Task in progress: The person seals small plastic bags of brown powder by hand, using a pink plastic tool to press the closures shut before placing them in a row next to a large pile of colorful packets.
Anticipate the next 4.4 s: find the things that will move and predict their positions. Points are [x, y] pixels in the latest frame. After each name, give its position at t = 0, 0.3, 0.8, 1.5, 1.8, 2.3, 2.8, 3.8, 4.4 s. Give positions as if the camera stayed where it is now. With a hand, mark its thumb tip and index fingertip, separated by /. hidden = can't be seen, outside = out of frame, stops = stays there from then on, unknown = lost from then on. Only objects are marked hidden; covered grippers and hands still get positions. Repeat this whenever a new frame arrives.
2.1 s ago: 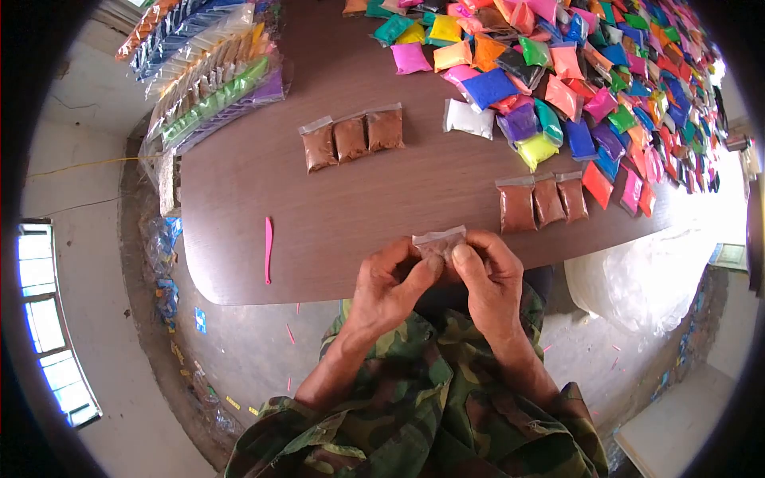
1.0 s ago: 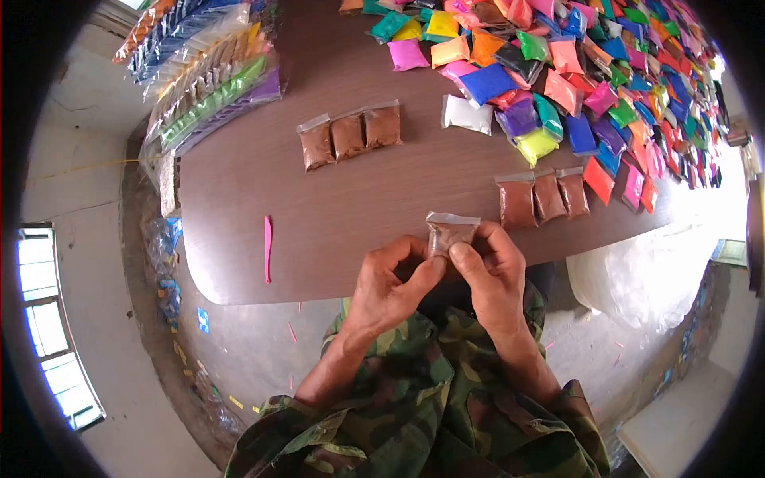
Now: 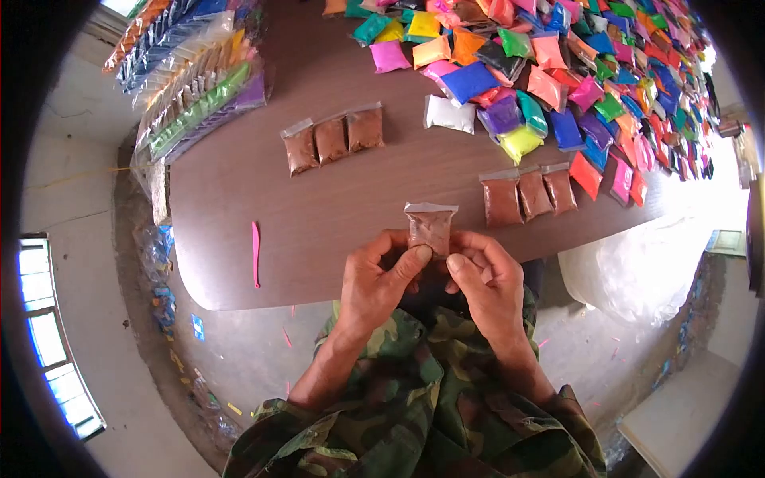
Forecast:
small bag of brown powder: [430, 231] [451, 235] [446, 252] [466, 273] [455, 277] [417, 302] [381, 257] [276, 194] [395, 208]
left hand: [429, 251]/[423, 247] [448, 256]/[439, 240] [446, 263]/[445, 256] [468, 288]/[465, 280] [448, 299]/[450, 292] [409, 319]/[411, 308] [370, 276]/[374, 274] [262, 218]/[277, 226] [386, 232]/[388, 237]
right hand: [452, 256]/[452, 239] [468, 259]/[466, 245] [463, 272]/[463, 257] [481, 281]/[477, 276] [469, 288]/[464, 283] [428, 311]/[423, 301] [388, 269]/[384, 255] [285, 202]/[283, 193] [408, 207]/[396, 205]

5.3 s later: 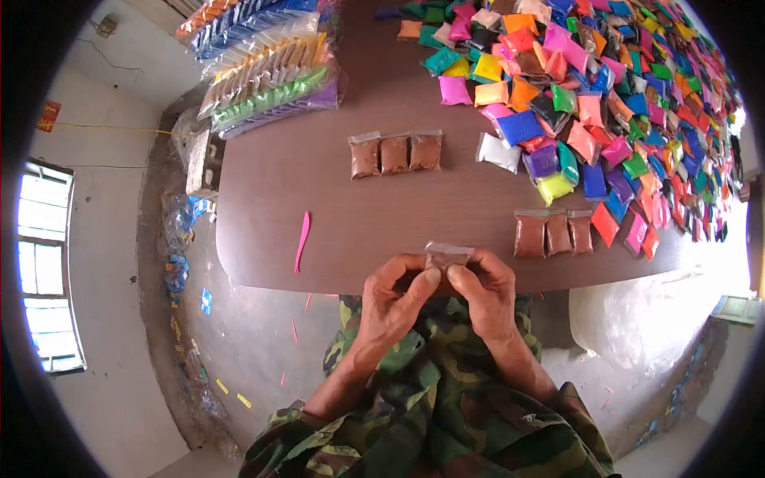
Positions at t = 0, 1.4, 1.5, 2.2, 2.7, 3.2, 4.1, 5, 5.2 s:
right hand: [452, 268]/[449, 259] [451, 253]/[443, 247] [449, 253]/[441, 245] [449, 254]/[445, 243] [451, 252]/[449, 240] [448, 253]/[445, 244] [440, 254]/[438, 248] stops

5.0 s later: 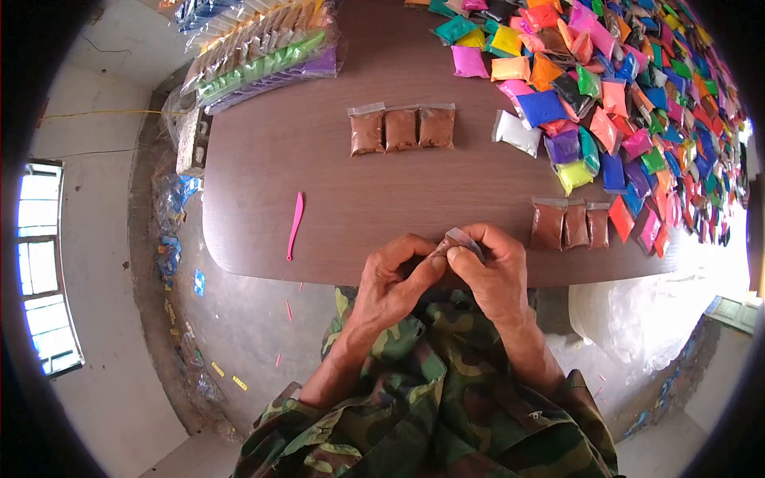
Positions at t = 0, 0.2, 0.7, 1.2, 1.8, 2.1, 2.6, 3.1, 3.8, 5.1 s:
small bag of brown powder: [455, 247] [455, 246] [455, 241] [453, 248] [473, 226] [478, 226] [468, 234] [475, 235] [478, 236] [465, 231]
pink plastic tool: [295, 225] [295, 225] [295, 225] [295, 225] [300, 223] [303, 226] [439, 235] [448, 224] [462, 208] [454, 249]
left hand: [439, 261]/[438, 261] [440, 261]/[439, 259] [441, 256]/[438, 252] [420, 259]/[420, 261] [299, 224]/[295, 221] [303, 225]/[298, 228] [438, 239]/[440, 232] [445, 229]/[452, 222] [457, 216]/[467, 207] [449, 249]/[453, 242]
right hand: [452, 248]/[447, 242] [456, 249]/[449, 243] [461, 242]/[461, 223] [471, 242]/[472, 226] [470, 253]/[480, 221] [473, 254]/[478, 225] [481, 263]/[477, 236] [482, 264]/[480, 236] [482, 265]/[479, 239] [475, 258]/[478, 243]

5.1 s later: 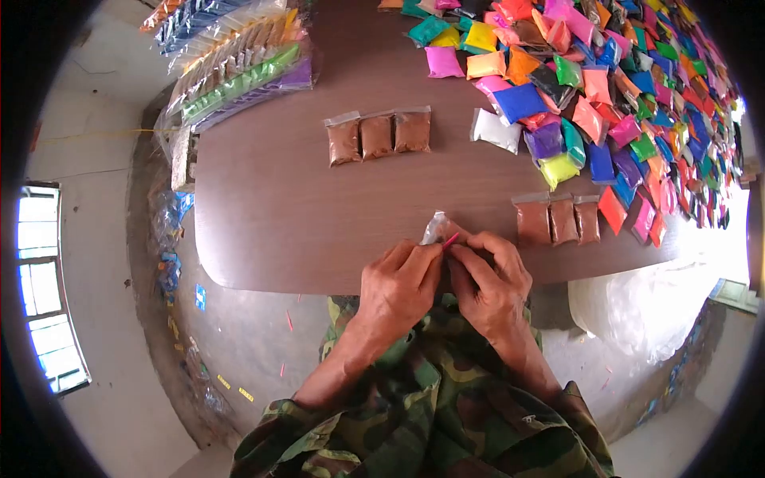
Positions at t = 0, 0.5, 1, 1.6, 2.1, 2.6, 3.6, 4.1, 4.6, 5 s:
small bag of brown powder: [445, 234] [445, 231] [448, 232] [449, 132] [438, 122] [412, 127] [374, 139] [366, 137] stops
pink plastic tool: [433, 253] [426, 244] [366, 236] [355, 234] [346, 229] [342, 166] [288, 222] stops
small bag of brown powder: [344, 139] [344, 139] [344, 139] [344, 139] [344, 139] [318, 147] [280, 168] stops
small bag of brown powder: [377, 135] [377, 135] [377, 135] [377, 135] [377, 135] [347, 143] [306, 158] stops
small bag of brown powder: [412, 130] [412, 130] [412, 130] [412, 130] [412, 130] [380, 134] [333, 144] stops
small bag of brown powder: [525, 33] [525, 33] [525, 33] [525, 33] [525, 33] [525, 33] [525, 33] [525, 33] [527, 29] [515, 82]
left hand: [431, 254]/[433, 246] [423, 246]/[427, 242] [375, 230]/[373, 230] [358, 230]/[355, 226] [349, 228]/[346, 224] [343, 164]/[344, 157] [288, 222]/[283, 217] stops
right hand: [457, 261]/[458, 246] [455, 261]/[456, 245] [445, 265]/[454, 240] [451, 155]/[445, 131] [446, 139]/[428, 114] [410, 151]/[388, 130] [383, 159]/[374, 136] [378, 153]/[378, 128] [527, 43]/[531, 24] [530, 78]/[528, 85]

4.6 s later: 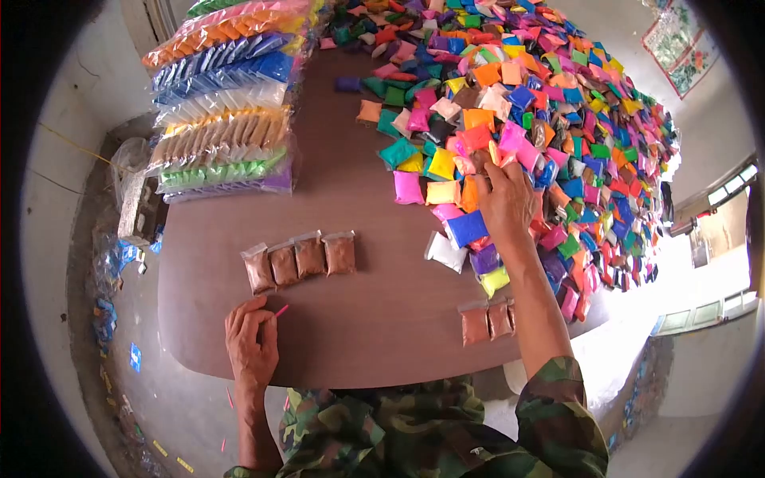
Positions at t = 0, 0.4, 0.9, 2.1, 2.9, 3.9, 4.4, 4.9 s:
pink plastic tool: [269, 320] [270, 322] [293, 345] stops
small bag of brown powder: [483, 161] [470, 218] [396, 323] [385, 355] [385, 350] stops
left hand: [270, 319]/[267, 318] [271, 321]/[269, 318] [305, 345]/[299, 337] [382, 360]/[381, 357] [377, 360]/[370, 350] [375, 353]/[376, 348] [375, 356]/[372, 344] [382, 358]/[391, 347]
right hand: [483, 178]/[489, 161] [485, 221]/[482, 226] [411, 323]/[412, 325] [400, 360]/[396, 350] [391, 354]/[389, 346] [394, 354]/[393, 340] stops

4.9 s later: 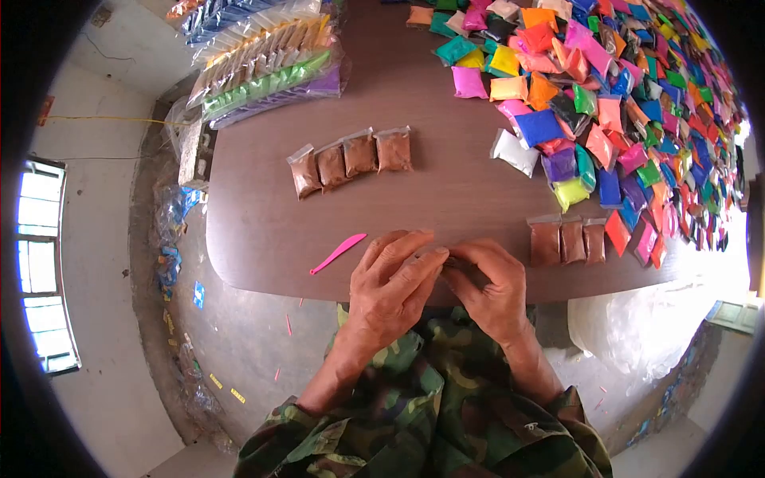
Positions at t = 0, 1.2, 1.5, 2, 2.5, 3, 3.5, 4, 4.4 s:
left hand: [432, 268]/[441, 250] [424, 278]/[417, 258] [416, 274]/[410, 256] [426, 275]/[426, 268] [421, 274]/[422, 271] [418, 273]/[416, 274] [419, 271]/[419, 270] [429, 270]/[428, 268] [426, 270]/[426, 258]
right hand: [447, 270]/[451, 248] [451, 275]/[455, 256] [443, 273]/[449, 253] [445, 271]/[441, 261] [441, 268]/[438, 261] [440, 271]/[437, 268] [440, 271]/[438, 266] [446, 269]/[445, 273] [445, 272]/[447, 269]

